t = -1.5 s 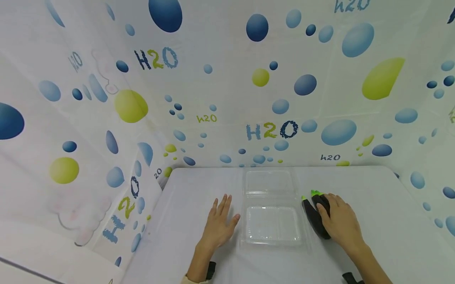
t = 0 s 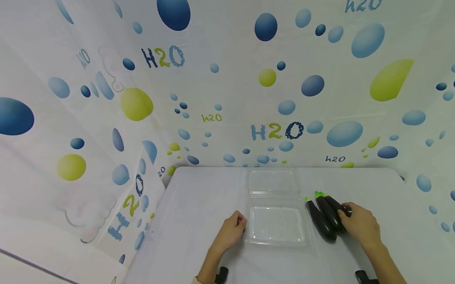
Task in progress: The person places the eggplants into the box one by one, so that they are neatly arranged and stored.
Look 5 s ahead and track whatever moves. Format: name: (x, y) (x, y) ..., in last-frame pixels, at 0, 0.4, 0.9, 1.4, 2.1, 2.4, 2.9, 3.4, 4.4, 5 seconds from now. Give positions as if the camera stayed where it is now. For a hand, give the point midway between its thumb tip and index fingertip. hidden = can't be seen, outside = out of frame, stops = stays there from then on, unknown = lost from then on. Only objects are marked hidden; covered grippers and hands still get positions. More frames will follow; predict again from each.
dark purple eggplant with green stem: (338, 207) (339, 206) (339, 206) (339, 203) (333, 196) (329, 194) (323, 193) (317, 192) (305, 193) (296, 196)
right hand: (337, 208) (336, 208) (338, 208) (338, 204) (333, 198) (329, 197) (323, 196) (316, 194) (304, 194) (295, 197)

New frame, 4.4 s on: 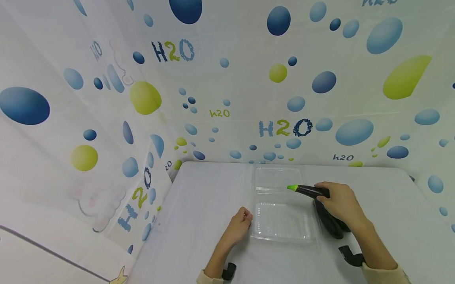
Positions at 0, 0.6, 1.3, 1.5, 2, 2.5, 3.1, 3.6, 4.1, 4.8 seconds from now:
dark purple eggplant with green stem: (312, 192) (303, 195) (292, 197) (290, 199) (287, 201) (284, 202) (282, 205) stops
right hand: (311, 193) (301, 195) (289, 197) (287, 198) (283, 199) (280, 201) (277, 206) stops

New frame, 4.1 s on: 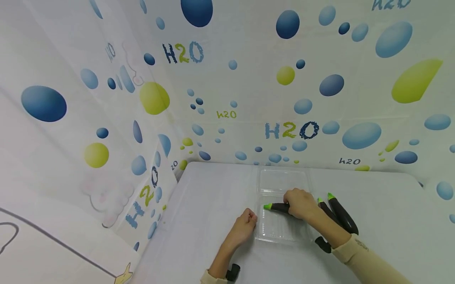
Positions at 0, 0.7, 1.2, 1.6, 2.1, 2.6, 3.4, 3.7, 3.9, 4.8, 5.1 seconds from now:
right hand: (283, 207) (282, 207) (284, 204) (291, 197) (300, 194) (311, 197) (321, 206) (326, 208) (329, 210) (338, 212) (339, 213)

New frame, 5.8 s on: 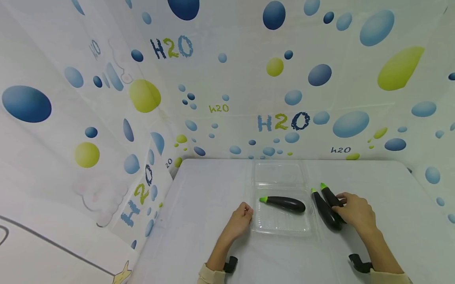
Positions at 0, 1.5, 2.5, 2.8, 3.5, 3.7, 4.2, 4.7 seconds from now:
dark purple eggplant with green stem: (334, 203) (334, 188) (323, 181) (317, 183) (310, 185) (308, 186) (302, 189) (297, 193)
right hand: (332, 202) (333, 191) (322, 184) (317, 188) (309, 188) (307, 189) (301, 190) (296, 195)

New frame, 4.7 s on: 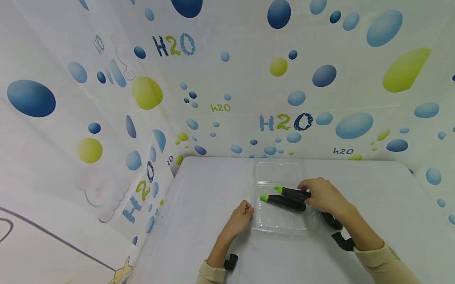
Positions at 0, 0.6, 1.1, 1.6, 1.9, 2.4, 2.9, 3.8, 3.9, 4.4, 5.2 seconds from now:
dark purple eggplant with green stem: (297, 195) (289, 202) (287, 207) (286, 210) stops
right hand: (296, 196) (286, 203) (283, 208) (283, 212) (283, 212) (284, 210) (284, 209) (297, 198) (301, 197) (318, 197) (324, 209)

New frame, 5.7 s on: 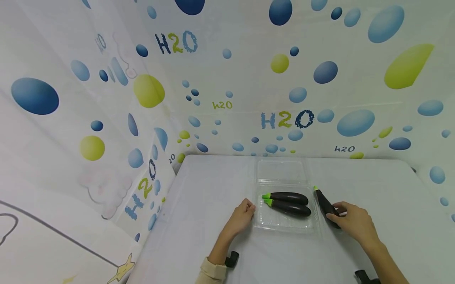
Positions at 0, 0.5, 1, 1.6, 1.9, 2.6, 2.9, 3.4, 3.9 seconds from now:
dark purple eggplant with green stem: (327, 207) (327, 207) (329, 206) (330, 200) (330, 197) (330, 193) (327, 191) (323, 190) (319, 190)
right hand: (325, 211) (326, 210) (328, 210) (329, 203) (329, 201) (330, 198) (328, 198) (322, 197) (317, 197)

